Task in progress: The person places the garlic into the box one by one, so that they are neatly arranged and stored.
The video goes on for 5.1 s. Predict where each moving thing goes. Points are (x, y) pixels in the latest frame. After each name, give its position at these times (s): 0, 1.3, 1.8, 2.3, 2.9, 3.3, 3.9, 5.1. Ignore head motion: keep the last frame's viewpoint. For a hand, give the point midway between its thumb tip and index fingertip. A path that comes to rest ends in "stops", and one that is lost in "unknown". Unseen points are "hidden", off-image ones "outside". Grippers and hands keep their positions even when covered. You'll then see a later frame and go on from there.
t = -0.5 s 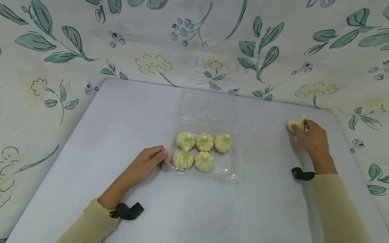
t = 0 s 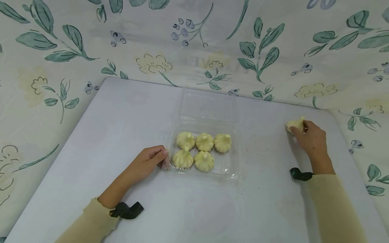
white garlic bulb: (295, 126) (293, 125) (280, 126) (255, 135) (232, 151) (225, 156) (221, 156) (222, 161)
right hand: (296, 124) (292, 125) (278, 126) (253, 137) (230, 154) (222, 159) (220, 160) (219, 157)

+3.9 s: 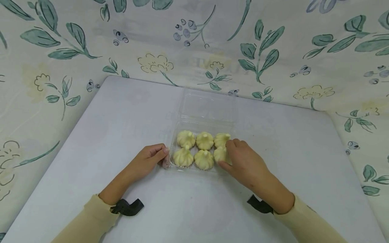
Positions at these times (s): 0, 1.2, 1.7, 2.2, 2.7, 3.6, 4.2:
left hand: (164, 156) (164, 155) (162, 139) (168, 111) (174, 105) (175, 98) (175, 99)
right hand: (220, 159) (218, 156) (229, 139) (238, 118) (236, 117) (238, 114) (241, 115)

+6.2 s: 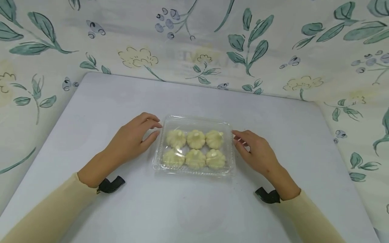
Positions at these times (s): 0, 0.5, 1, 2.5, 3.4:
left hand: (155, 131) (154, 142) (152, 156) (155, 163) unknown
right hand: (230, 137) (229, 142) (230, 147) (229, 162) unknown

